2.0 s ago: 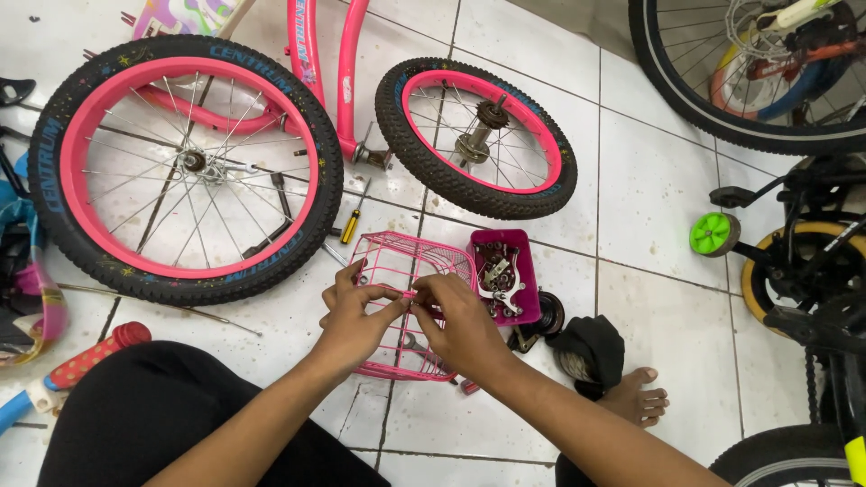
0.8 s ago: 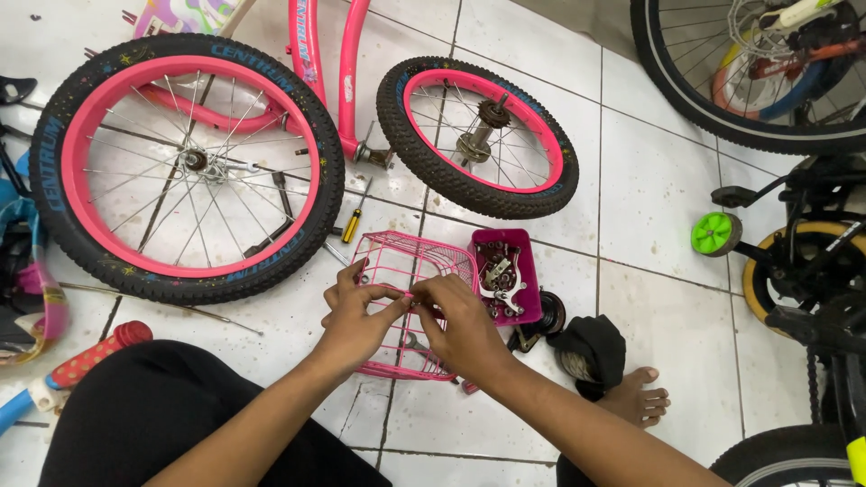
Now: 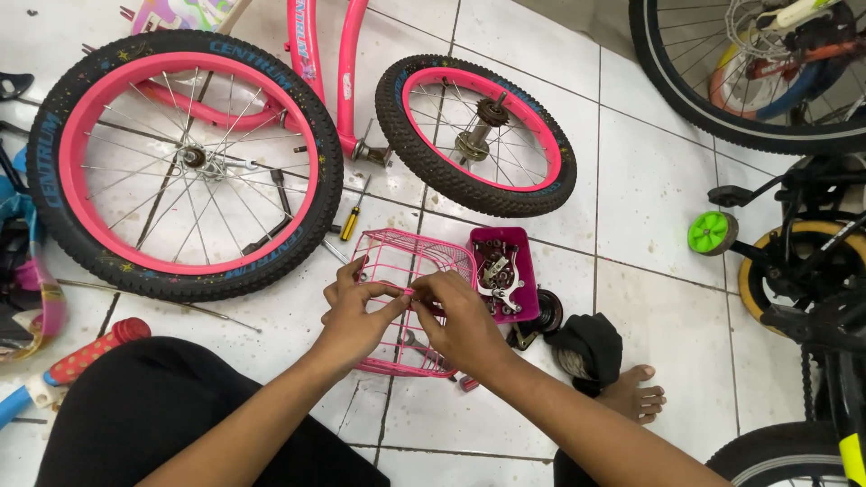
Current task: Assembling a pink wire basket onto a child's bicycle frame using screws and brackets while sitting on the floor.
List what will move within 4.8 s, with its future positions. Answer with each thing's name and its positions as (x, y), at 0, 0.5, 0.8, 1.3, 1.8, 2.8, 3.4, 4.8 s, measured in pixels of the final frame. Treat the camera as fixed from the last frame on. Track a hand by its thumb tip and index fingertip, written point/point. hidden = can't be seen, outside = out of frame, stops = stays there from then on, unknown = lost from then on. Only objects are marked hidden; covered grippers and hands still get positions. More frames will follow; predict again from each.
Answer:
pink wire basket: (410, 303) (410, 302) (412, 303) (414, 303) (412, 301) (407, 293) (405, 284) (402, 283)
stubby red screwdriver: (468, 383) (468, 383) (468, 383) (468, 383) (468, 383) (468, 383) (482, 365) (468, 361)
left hand: (412, 299)/(405, 301) (409, 299)/(406, 300) (410, 297)/(408, 300) (413, 295)/(409, 302) (412, 291)/(409, 298) (400, 284)/(396, 289) (402, 273)/(391, 278) (393, 274)/(386, 278)
right hand: (413, 307)/(410, 292) (415, 305)/(410, 293) (422, 307)/(413, 292) (420, 307)/(411, 288) (419, 303)/(413, 291) (530, 281)/(521, 268) (472, 369)/(482, 379) (496, 346)/(498, 339)

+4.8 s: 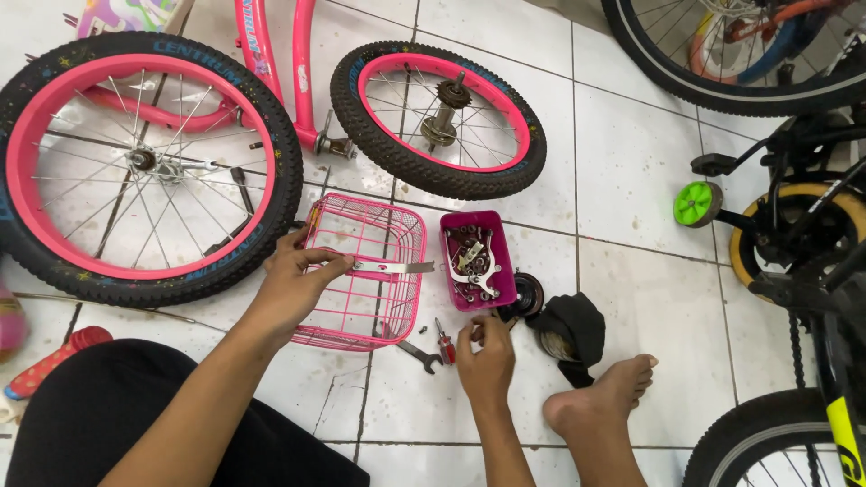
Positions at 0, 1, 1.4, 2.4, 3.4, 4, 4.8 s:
pink wire basket: (363, 271) (336, 272) (340, 272) (362, 280) stops
flat metal bracket: (391, 268) (369, 272) (375, 270) (398, 278) (382, 278) (385, 279) (400, 278)
left hand: (351, 262)/(347, 268) (321, 264)/(320, 270) (330, 264)/(328, 269) (356, 276)/(359, 277) stops
right hand: (468, 330)/(471, 322) (371, 290)/(382, 272) (404, 292)/(412, 280) (374, 301)/(372, 281) (383, 302)/(378, 281) (391, 309)/(390, 281) (377, 328)/(373, 300)

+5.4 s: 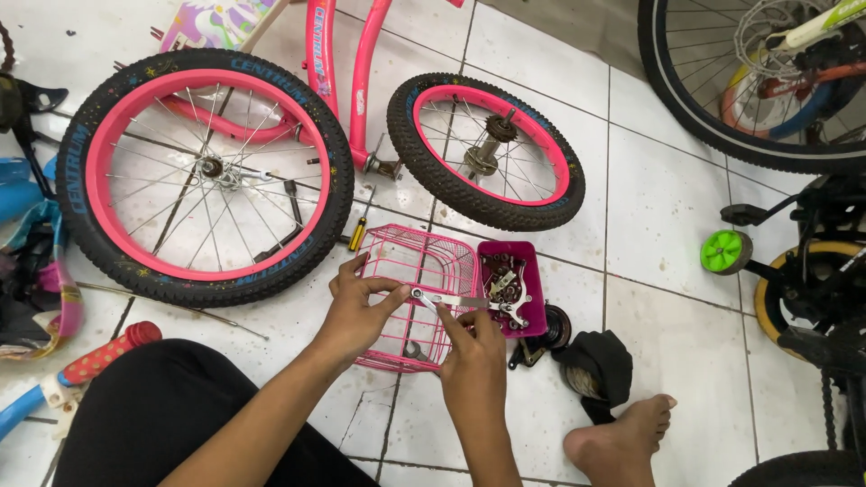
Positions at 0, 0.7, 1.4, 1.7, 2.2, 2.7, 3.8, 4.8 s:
flat metal bracket: (451, 299) (452, 300) (454, 300) (453, 301) (453, 301) (460, 304) (476, 306) (483, 308)
small silver wrench: (429, 304) (432, 310) (436, 316) (431, 311) (432, 310) (458, 311) (432, 296) (430, 286)
right hand: (457, 350)/(438, 308) (449, 359)/(437, 318) (444, 341)/(440, 324) (449, 357)/(438, 322) (459, 363)/(443, 322) (478, 334)/(474, 325) (419, 300)/(426, 305) (416, 302)/(421, 297)

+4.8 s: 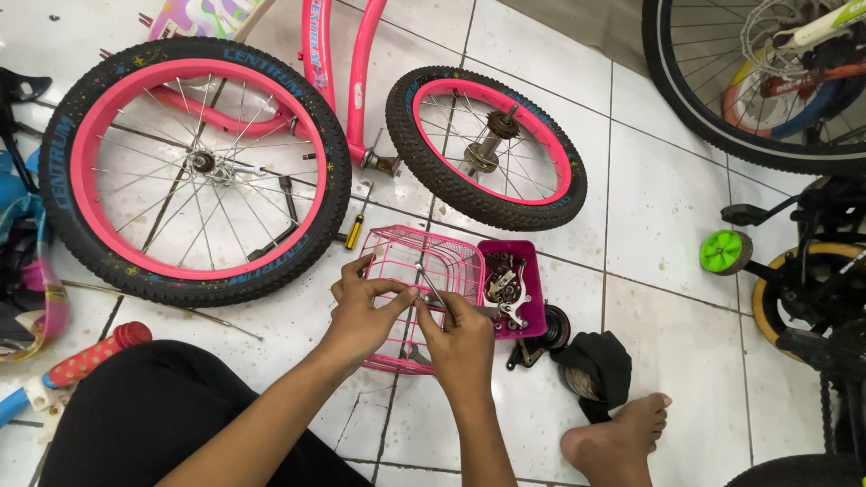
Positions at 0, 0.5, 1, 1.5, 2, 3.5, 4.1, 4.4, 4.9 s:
small silver wrench: (433, 289) (430, 289) (432, 288) (436, 290) (437, 294) (444, 290) (422, 306) (428, 300) (426, 297)
right hand: (419, 305)/(424, 300) (422, 307)/(423, 301) (423, 308)/(423, 301) (424, 311)/(425, 302) (430, 315)/(423, 307) (439, 305)/(433, 289) (424, 320)/(428, 291) (424, 314)/(428, 293) (422, 310)/(428, 290)

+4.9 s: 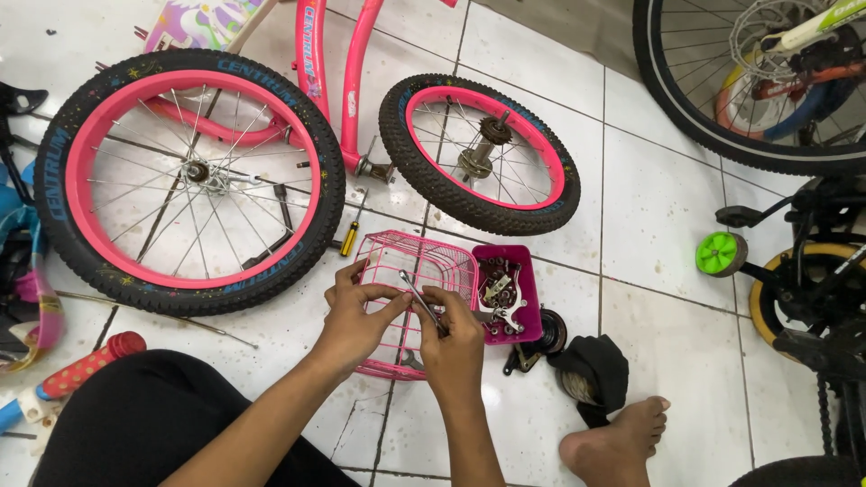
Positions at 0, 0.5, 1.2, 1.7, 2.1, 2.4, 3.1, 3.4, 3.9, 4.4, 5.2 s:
right hand: (418, 312)/(424, 292) (422, 312)/(428, 296) (422, 316)/(422, 300) (423, 312)/(426, 299) (426, 319)/(425, 300) (419, 312)/(421, 301) (436, 320)/(429, 304) (430, 320)/(430, 306) (419, 315)/(421, 301) (428, 318)/(430, 302) (426, 317)/(421, 298)

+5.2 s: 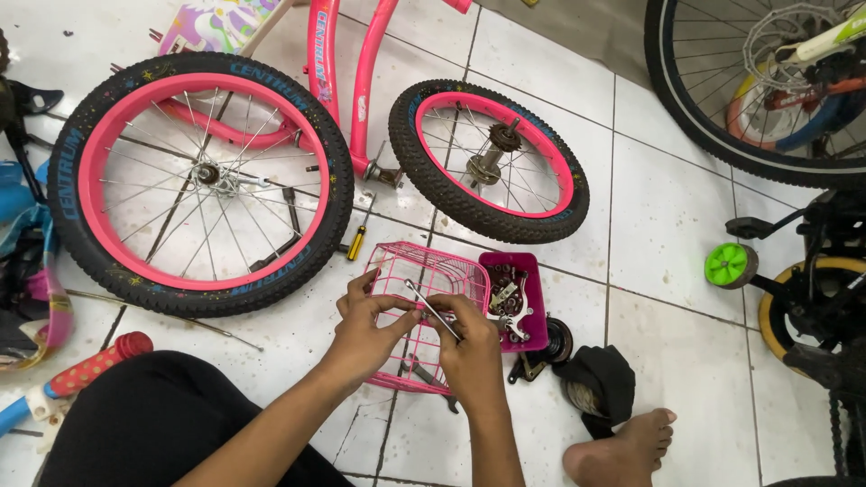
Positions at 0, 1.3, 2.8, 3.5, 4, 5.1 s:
right hand: (432, 323)/(428, 303) (437, 326)/(437, 299) (441, 329)/(434, 320) stops

